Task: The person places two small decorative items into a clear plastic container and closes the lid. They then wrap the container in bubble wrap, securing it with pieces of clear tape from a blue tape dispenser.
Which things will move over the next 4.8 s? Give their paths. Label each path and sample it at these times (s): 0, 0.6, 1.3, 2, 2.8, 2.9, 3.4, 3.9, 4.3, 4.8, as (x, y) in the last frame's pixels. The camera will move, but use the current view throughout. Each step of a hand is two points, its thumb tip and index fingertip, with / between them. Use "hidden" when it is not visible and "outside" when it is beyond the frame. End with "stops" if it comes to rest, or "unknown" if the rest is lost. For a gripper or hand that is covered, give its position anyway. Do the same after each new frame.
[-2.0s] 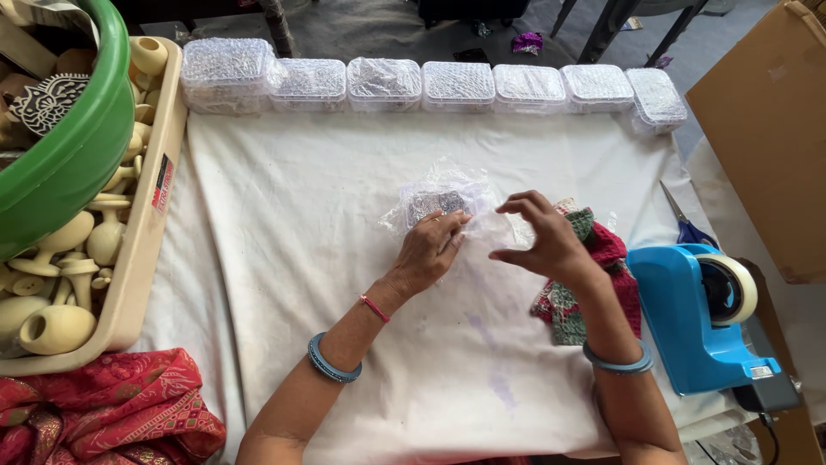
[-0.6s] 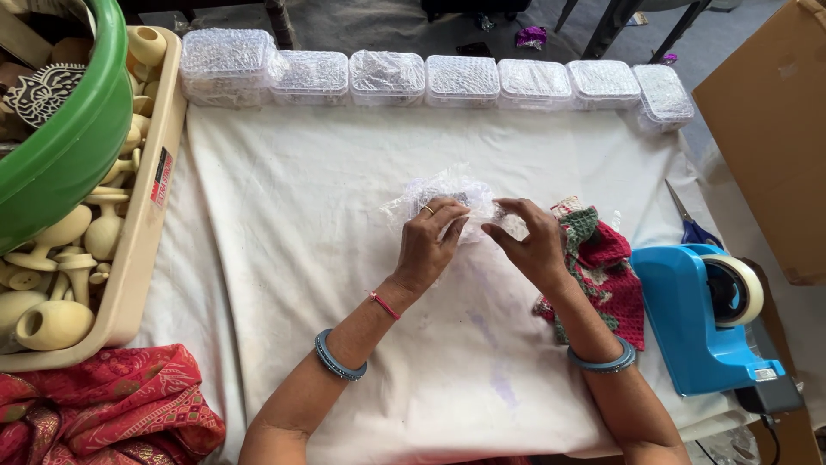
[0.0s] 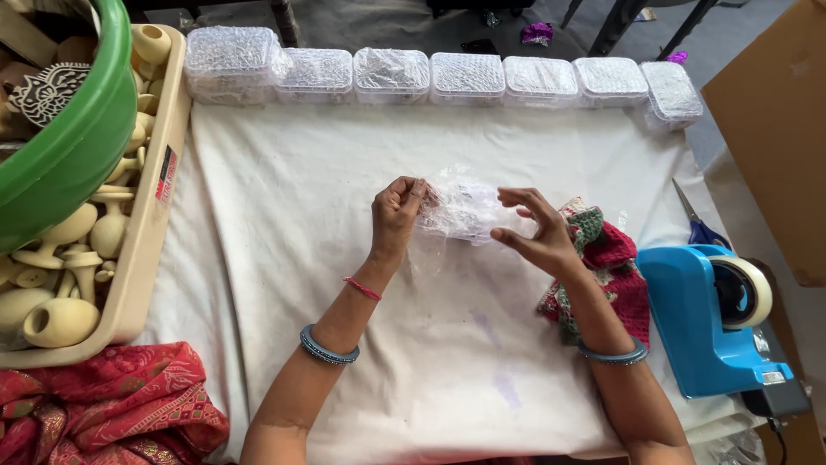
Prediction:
left hand: (424, 182)/(431, 195) (466, 222)/(457, 220) (465, 231)/(471, 223) (479, 244)/(482, 202) (455, 211)/(460, 210) (454, 209)/(460, 212) (454, 210)/(455, 217) (461, 221)/(468, 209) (445, 232)/(461, 202) (438, 209)/(425, 173)
right hand: (491, 233)/(499, 192) (517, 211)/(515, 203) (562, 224)/(545, 190) (500, 233)/(501, 221) (494, 219)/(498, 222) (499, 214)/(497, 220) (481, 224)/(485, 212) (517, 200)/(502, 216) (480, 273)/(477, 262) (493, 214)/(505, 201)

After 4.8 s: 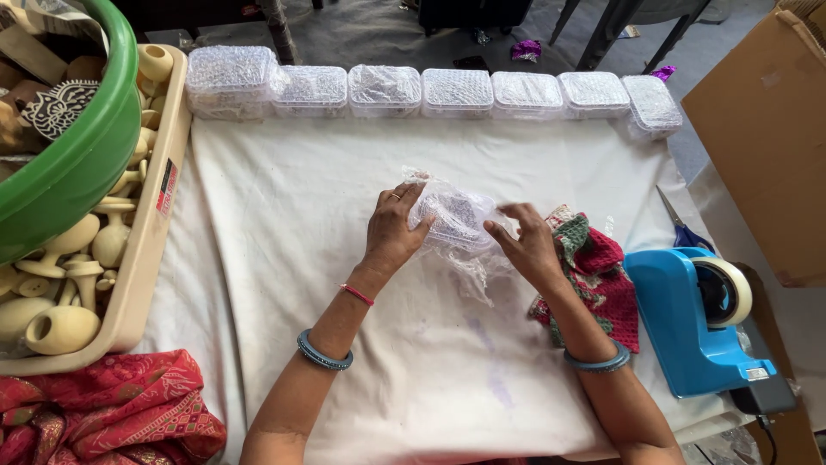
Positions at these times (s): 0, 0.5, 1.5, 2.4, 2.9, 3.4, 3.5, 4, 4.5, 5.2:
sheet of clear bubble wrap: (457, 230) (460, 235) (439, 232) (432, 240) (454, 241) (450, 237) (451, 238) (455, 237) (455, 242) (447, 238)
left hand: (433, 219)/(419, 184) (424, 204)/(408, 169) (402, 197)/(400, 217) (383, 189)/(383, 175) (449, 231)/(440, 192) (457, 230)/(440, 187) (458, 231)/(440, 188) (457, 234)/(441, 188) (461, 240)/(439, 187) (436, 273)/(417, 186)
right hand: (486, 224)/(498, 211) (506, 190)/(509, 203) (474, 217)/(486, 192) (442, 269)/(431, 231) (480, 234)/(483, 210) (491, 263)/(494, 249) (506, 255)/(504, 241) (485, 309)/(470, 282) (457, 317)/(450, 309) (455, 269)/(467, 194)

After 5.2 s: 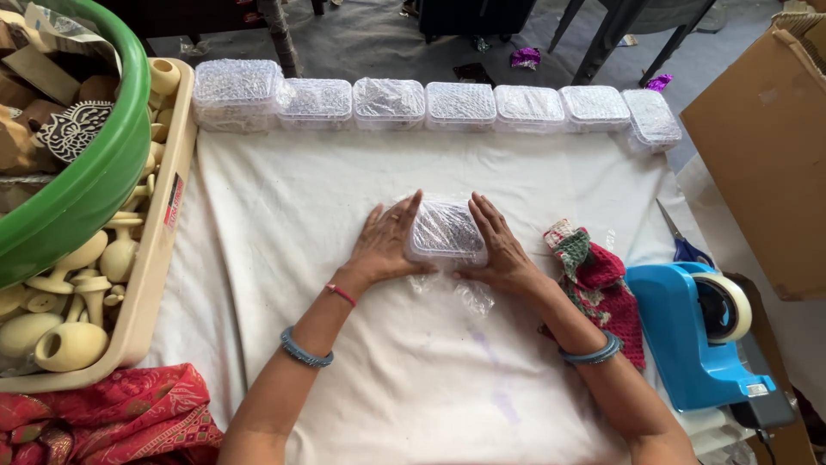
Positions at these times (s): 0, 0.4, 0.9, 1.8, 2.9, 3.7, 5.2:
sheet of clear bubble wrap: (449, 245) (454, 248) (454, 250) (442, 232) (430, 218) (429, 222) (422, 217)
left hand: (438, 279)/(421, 193) (424, 250)/(408, 205) (440, 276)/(432, 199) (404, 205)/(383, 191) (433, 248)/(430, 239) (426, 211)/(417, 213) (445, 260)/(456, 240)
right hand: (457, 276)/(469, 202) (474, 276)/(489, 200) (481, 266)/(488, 199) (542, 205)/(530, 205) (465, 259)/(469, 251) (457, 259)/(444, 234) (499, 248)/(501, 234)

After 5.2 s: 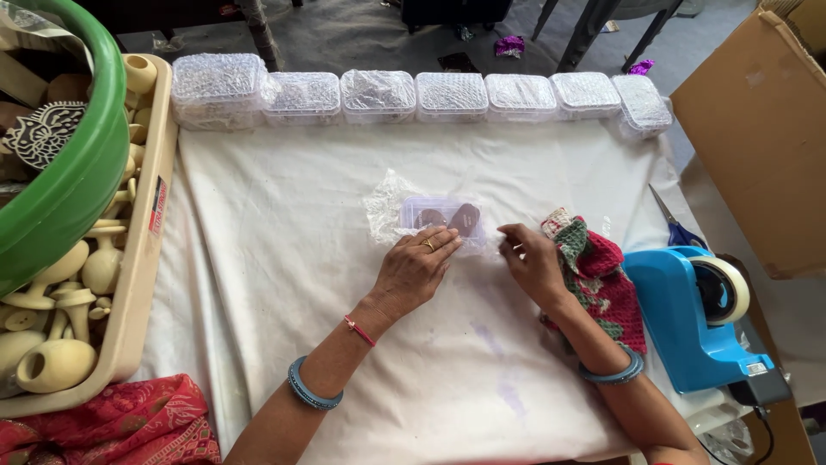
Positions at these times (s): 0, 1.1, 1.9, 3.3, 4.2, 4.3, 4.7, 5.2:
right hand: (500, 245)/(500, 231) (492, 268)/(499, 251) (475, 251)/(469, 238) (474, 197)/(475, 191) (471, 229)/(462, 215) (469, 232)/(460, 218) (479, 194)/(481, 172) (456, 195)/(454, 189)

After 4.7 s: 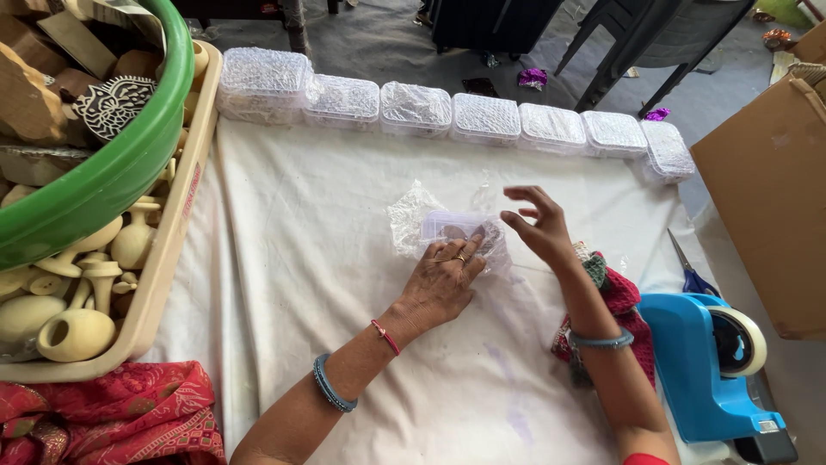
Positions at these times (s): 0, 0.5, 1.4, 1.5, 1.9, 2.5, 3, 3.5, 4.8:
left hand: (466, 290)/(480, 260) (471, 289)/(479, 263) (465, 282)/(476, 260) (466, 283)/(476, 259) (470, 285)/(484, 247) (461, 271)/(480, 250) stops
right hand: (501, 214)/(505, 193) (478, 212)/(477, 205) (527, 250)/(518, 242) (521, 249)/(516, 228) (485, 266)/(480, 251) (450, 195)/(448, 178) (445, 192)/(443, 192) (472, 174)/(465, 169) (447, 203)/(448, 185)

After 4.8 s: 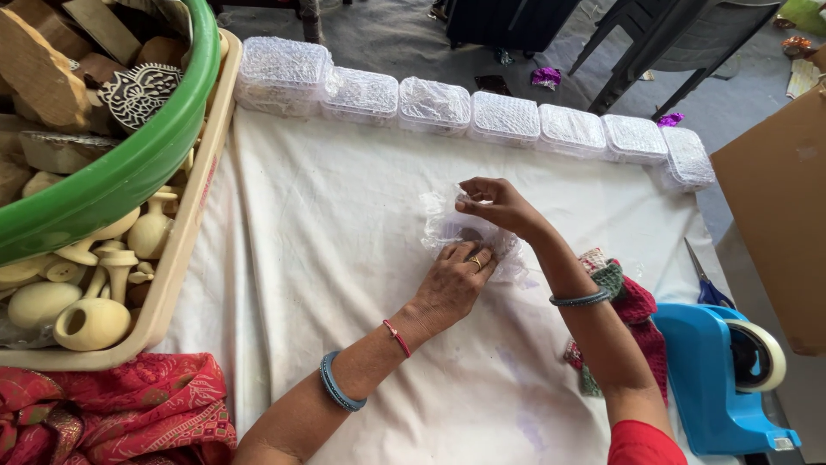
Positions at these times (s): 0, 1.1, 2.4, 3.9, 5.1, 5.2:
clear plastic container with small items: (475, 239) (477, 245) (481, 246) (478, 252) (493, 262) (493, 261)
sheet of clear bubble wrap: (467, 230) (473, 242) (478, 244) (478, 250) (498, 266) (497, 264)
left hand: (474, 276)/(493, 254) (469, 272)/(491, 256) (469, 270)/(486, 258) (455, 255)/(458, 241) (477, 250)/(489, 231) (477, 250)/(489, 235)
right hand: (460, 206)/(461, 188) (505, 255)/(496, 250) (496, 250)/(483, 234) (500, 269)/(475, 252) (510, 259)/(505, 243) (525, 260)/(522, 241)

